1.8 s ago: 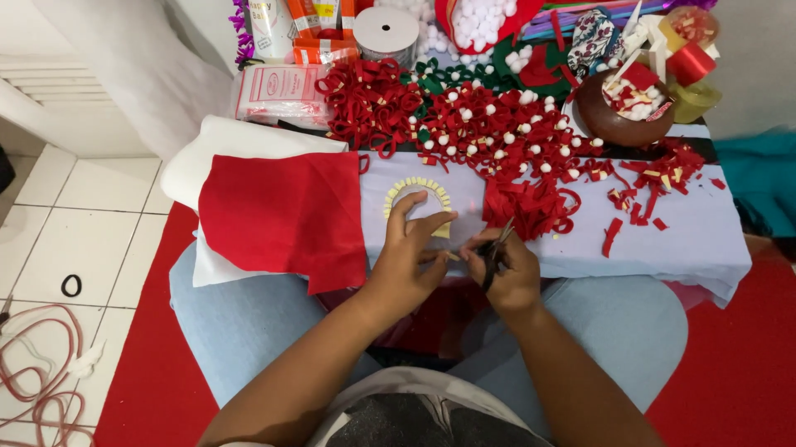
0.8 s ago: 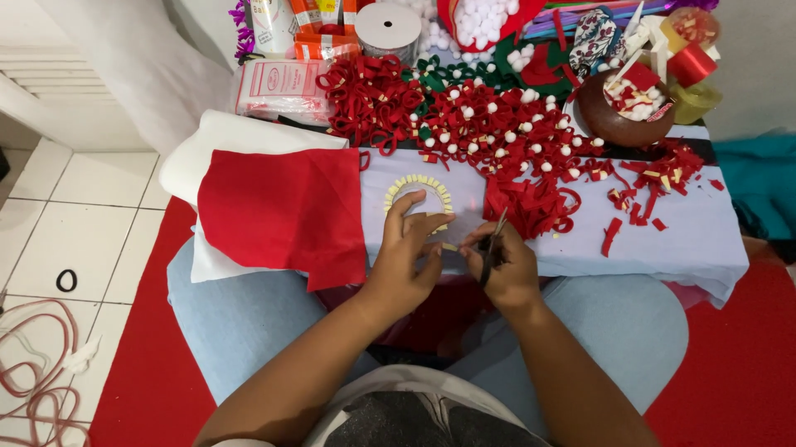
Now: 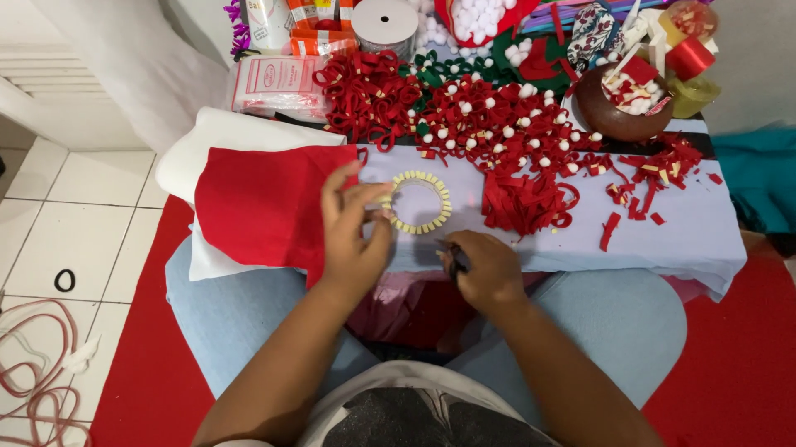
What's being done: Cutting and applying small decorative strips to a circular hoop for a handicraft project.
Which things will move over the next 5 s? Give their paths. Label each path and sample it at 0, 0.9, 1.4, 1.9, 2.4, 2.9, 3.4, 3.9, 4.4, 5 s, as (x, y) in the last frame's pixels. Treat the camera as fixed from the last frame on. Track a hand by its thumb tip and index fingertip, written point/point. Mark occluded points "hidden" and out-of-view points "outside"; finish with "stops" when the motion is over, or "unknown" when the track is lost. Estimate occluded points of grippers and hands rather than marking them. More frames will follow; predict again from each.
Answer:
black-handled scissors: (455, 257) (457, 242) (482, 245) (513, 237) (523, 235) (477, 249) (467, 244) (451, 249) (475, 242) (466, 240)
piece of yellow tape: (386, 199) (354, 190) (392, 214) (442, 279) (441, 287) (436, 298) (423, 291) stops
left hand: (383, 215)/(393, 187) (358, 200)/(360, 174) (386, 213)/(377, 170) (452, 257)/(465, 226) (457, 267)/(472, 239) (444, 282)/(458, 249) (428, 276)/(438, 253) stops
right hand: (445, 261)/(448, 250) (459, 239)/(456, 220) (460, 249)/(476, 220) (474, 245)/(488, 227) (481, 238)/(500, 218) (460, 254)/(464, 238) (456, 246)/(461, 240) (465, 242)/(450, 228) (477, 240)/(472, 218) (451, 239)/(466, 209)

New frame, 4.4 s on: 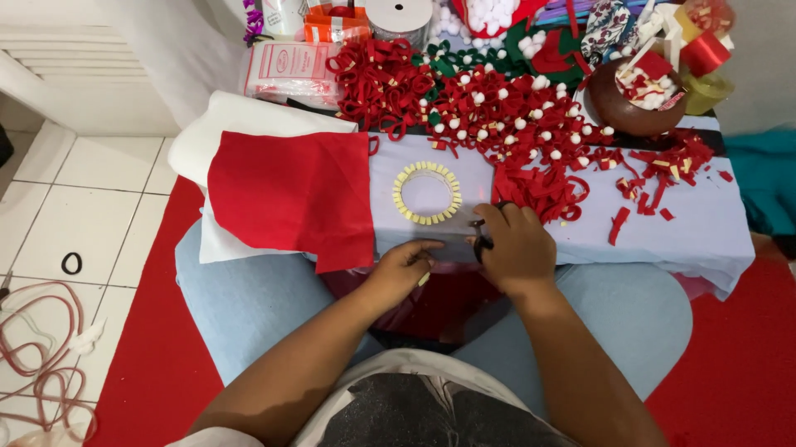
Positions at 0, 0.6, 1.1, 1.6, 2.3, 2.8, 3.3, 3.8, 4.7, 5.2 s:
black-handled scissors: (479, 235) (470, 232) (475, 229) (493, 238) (475, 257) (457, 272) (469, 270) (488, 250) (450, 268) (448, 264)
piece of yellow tape: (424, 278) (425, 278) (425, 271) (439, 269) (443, 267) (435, 273) (439, 266) (445, 256) (418, 224) (426, 230)
left hand: (428, 262)/(440, 245) (430, 263)/(445, 244) (432, 255)/(443, 236) (436, 268)/(444, 248) (440, 272)/(443, 238) (437, 279)/(429, 255) (442, 275)/(434, 242) (440, 264)/(433, 234) (410, 237)/(404, 223) (415, 242)/(411, 226)
right hand: (481, 232)/(478, 210) (455, 231)/(472, 202) (459, 232)/(476, 202) (468, 255)/(472, 227) (448, 260)/(453, 237) (438, 271)/(441, 257) (439, 267)/(447, 255) (452, 249)/(465, 242) (426, 284)/(441, 266) (427, 283)/(439, 268)

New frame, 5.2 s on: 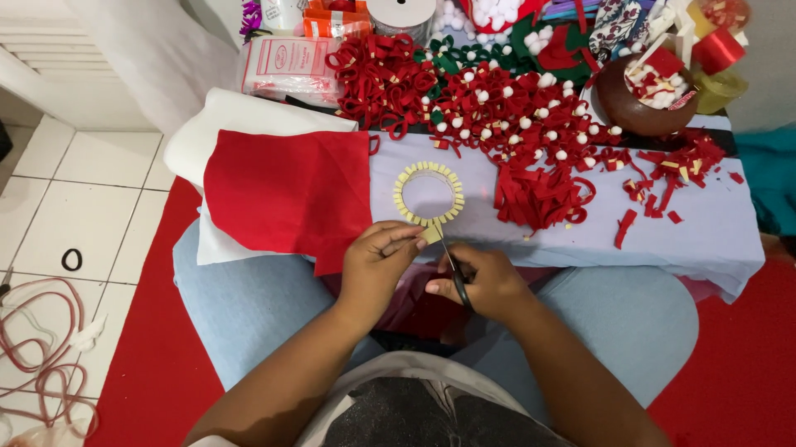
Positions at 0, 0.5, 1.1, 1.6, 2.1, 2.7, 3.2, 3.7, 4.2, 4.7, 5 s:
black-handled scissors: (453, 267) (453, 265) (452, 264) (452, 274) (454, 266) (455, 265) (456, 267) (456, 275) (471, 264) (468, 264) (469, 271)
piece of yellow tape: (432, 233) (430, 234) (428, 233) (418, 228) (437, 272) hidden hidden hidden hidden hidden hidden
left hand: (420, 245)/(417, 229) (420, 244)/(416, 230) (417, 243)/(413, 228) (408, 242)/(404, 229) (430, 269)/(436, 263) (428, 267)/(429, 264) (448, 278)/(426, 269) (432, 274)/(432, 269) (419, 277)/(423, 271) (425, 280)/(425, 278) (428, 278)/(426, 277)
right hand: (431, 286)/(444, 272) (432, 284)/(443, 273) (432, 286)/(442, 274) (437, 299)/(448, 284) (440, 286)/(456, 277) (442, 285)/(457, 275) (441, 284)/(454, 265) (444, 297)/(450, 275) (458, 289)/(476, 278) (460, 286)/(472, 277) (455, 291)/(469, 280)

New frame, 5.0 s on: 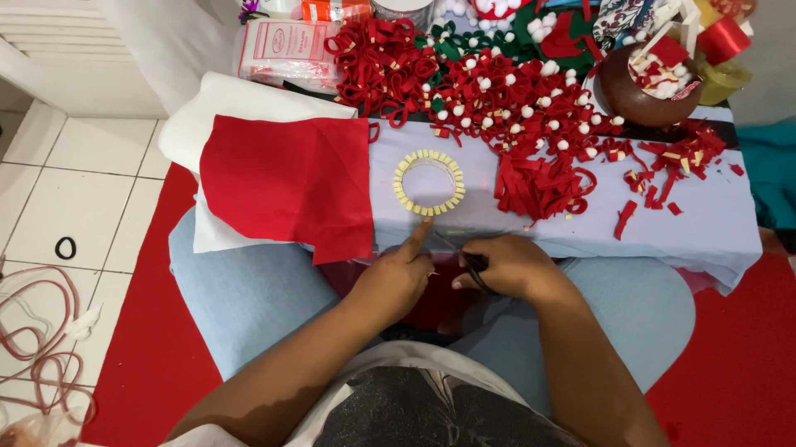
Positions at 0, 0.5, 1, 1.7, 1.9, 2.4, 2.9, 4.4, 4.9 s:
black-handled scissors: (469, 261) (462, 252) (462, 251) (465, 252) (468, 253) (470, 255) (485, 261) (437, 276) (438, 276)
piece of yellow tape: hidden hidden hidden hidden hidden hidden (433, 267) (423, 245) (423, 244)
left hand: (428, 267)/(425, 267) (426, 260)/(424, 261) (425, 261)/(424, 257) (425, 261)/(423, 259) (425, 260)/(423, 259) (426, 260)/(424, 255) (427, 265)/(429, 260) (423, 253)/(417, 243) (424, 252)/(416, 245)
right hand: (455, 280)/(469, 270) (453, 273)/(464, 258) (450, 272)/(466, 261) (456, 274)/(471, 265) (457, 275)/(469, 263) (459, 277)/(479, 273) (470, 287)/(488, 277) (414, 298)/(437, 290) (413, 297)/(435, 290)

